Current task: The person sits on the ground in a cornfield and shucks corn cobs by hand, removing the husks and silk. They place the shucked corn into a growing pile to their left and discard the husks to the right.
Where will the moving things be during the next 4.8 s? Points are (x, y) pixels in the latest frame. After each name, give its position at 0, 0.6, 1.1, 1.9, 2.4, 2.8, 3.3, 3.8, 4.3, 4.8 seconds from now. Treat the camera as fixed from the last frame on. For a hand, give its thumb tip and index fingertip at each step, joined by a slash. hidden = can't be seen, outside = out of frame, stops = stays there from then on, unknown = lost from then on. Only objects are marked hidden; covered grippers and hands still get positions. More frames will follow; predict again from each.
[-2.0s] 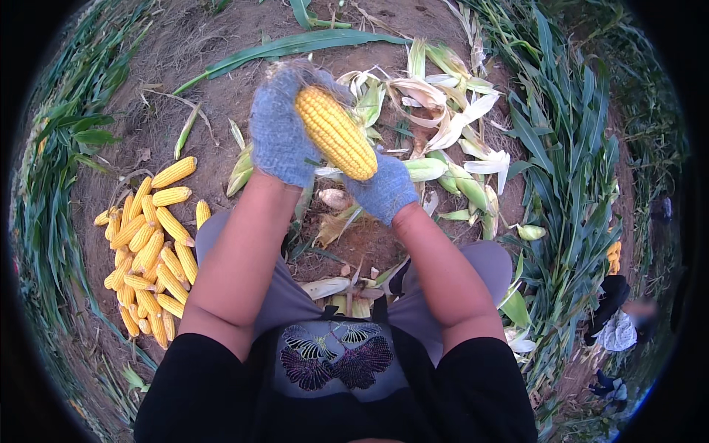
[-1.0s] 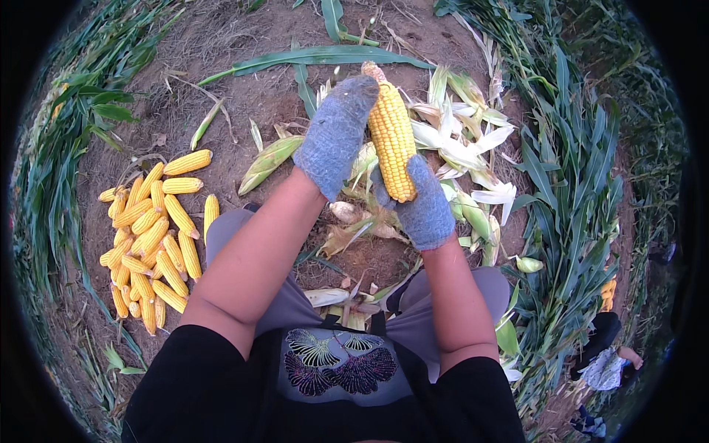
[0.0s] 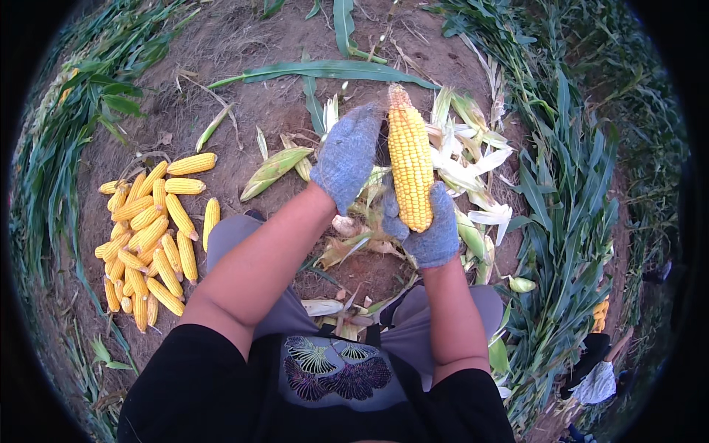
shucked yellow corn cob: (410, 161) (427, 161) (460, 174) (168, 146) stops
corn ear with green husk: (275, 172) (275, 172) (275, 172) (275, 172) (275, 172) (268, 169) (279, 207) (341, 134) (376, 137) (374, 148)
left hand: (375, 118)/(384, 115) (414, 153)/(412, 151) (381, 266)/(382, 260) (329, 119)/(319, 113) (188, 73)/(198, 66) (173, 80)/(186, 73) (195, 72)/(203, 69) (261, 75)/(277, 71) (330, 87)/(341, 88) (320, 97)/(330, 89)
right hand: (439, 184)/(397, 174) (454, 177)/(415, 171) (461, 169)/(446, 175) (361, 223)/(366, 205) (301, 193)/(304, 179) (301, 168)/(293, 154) (289, 215)/(308, 205) (390, 198)/(389, 171) (388, 206)/(415, 168) (383, 214)/(418, 171)

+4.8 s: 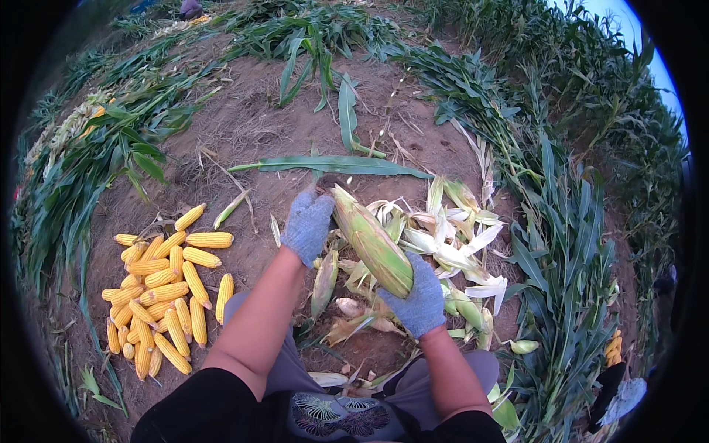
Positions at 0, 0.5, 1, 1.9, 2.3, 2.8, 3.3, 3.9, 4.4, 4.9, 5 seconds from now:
corn ear with green husk: (371, 240) (362, 243) (370, 238) (353, 223) (388, 240) (389, 232) (399, 249) (429, 252) (430, 262) (424, 267) (424, 271)
left hand: (329, 198)/(337, 191) (324, 199)/(333, 193) (335, 196)/(360, 199) (323, 200)/(334, 195) (362, 216)/(371, 210) (348, 207)/(361, 206) (369, 214)/(379, 210) (420, 269)/(420, 260) (378, 239)/(386, 239) (407, 280)/(403, 288) (409, 282)/(416, 295)
right hand: (382, 293)/(409, 256) (378, 292)/(401, 258) (394, 286)/(411, 252) (372, 258)/(399, 226) (408, 234)/(415, 224) (409, 228)/(410, 215) (420, 226)/(420, 218) (442, 223)/(423, 219) (465, 230)/(447, 224) (443, 238)/(438, 231) (438, 241)/(439, 229)

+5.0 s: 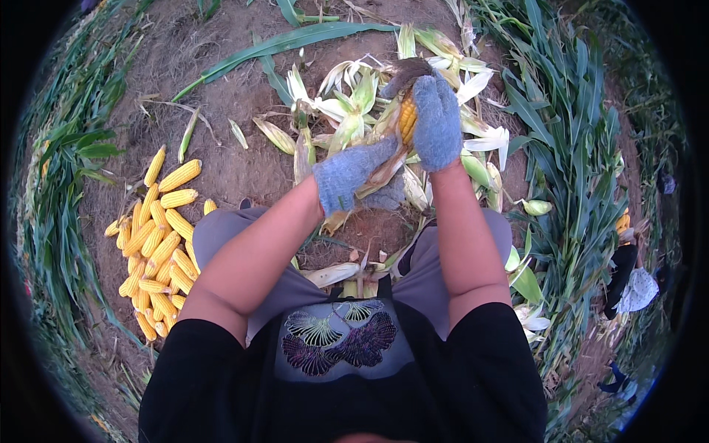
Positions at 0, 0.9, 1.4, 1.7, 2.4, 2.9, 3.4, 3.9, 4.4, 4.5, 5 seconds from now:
corn ear with green husk: (402, 124) (398, 123) (400, 135) (399, 142) (403, 114) (385, 106) (379, 104) (369, 93) (342, 108) (340, 105) (248, 99)
left hand: (390, 142)/(403, 157) (415, 168)/(402, 180) (431, 218)/(394, 219) (413, 259)/(393, 245) (362, 133)/(353, 110) (400, 140)/(364, 106) (411, 155)/(361, 85) (387, 111)/(357, 66) (345, 80)/(335, 77) (359, 92)/(340, 82) (206, 59)/(218, 60)
right hand: (414, 84)/(414, 71) (440, 68)/(416, 76) (443, 71)/(417, 77) (433, 76)/(408, 86) (461, 78)/(441, 74) (457, 80)/(429, 70) (446, 86)/(416, 72) (413, 91)/(384, 79) (395, 103)/(361, 100) (402, 102)/(367, 96) (421, 129)/(396, 125)

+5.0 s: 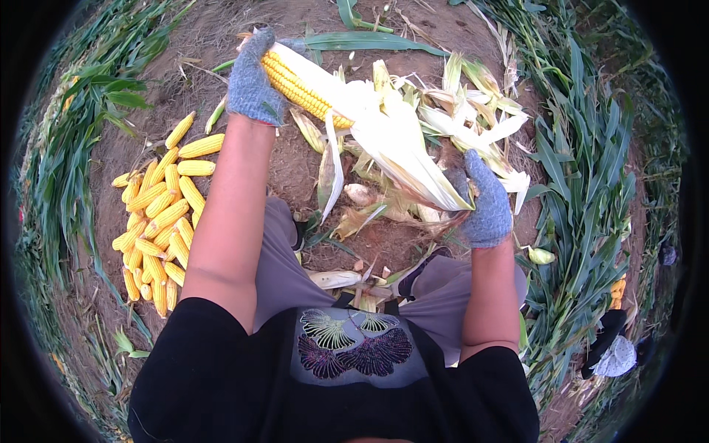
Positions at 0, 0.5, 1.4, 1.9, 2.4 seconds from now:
corn ear with green husk: (305, 86) (362, 116) (404, 123) (406, 137) (323, 91)
left hand: (270, 36)/(281, 40) (371, 67)/(368, 68) (418, 139)/(404, 93) (421, 134)/(403, 96) (272, 43)/(287, 44)
right hand: (463, 158)/(440, 149) (391, 163)/(407, 135) (430, 113)/(427, 96) (474, 118)/(457, 119) (470, 122)/(457, 129)

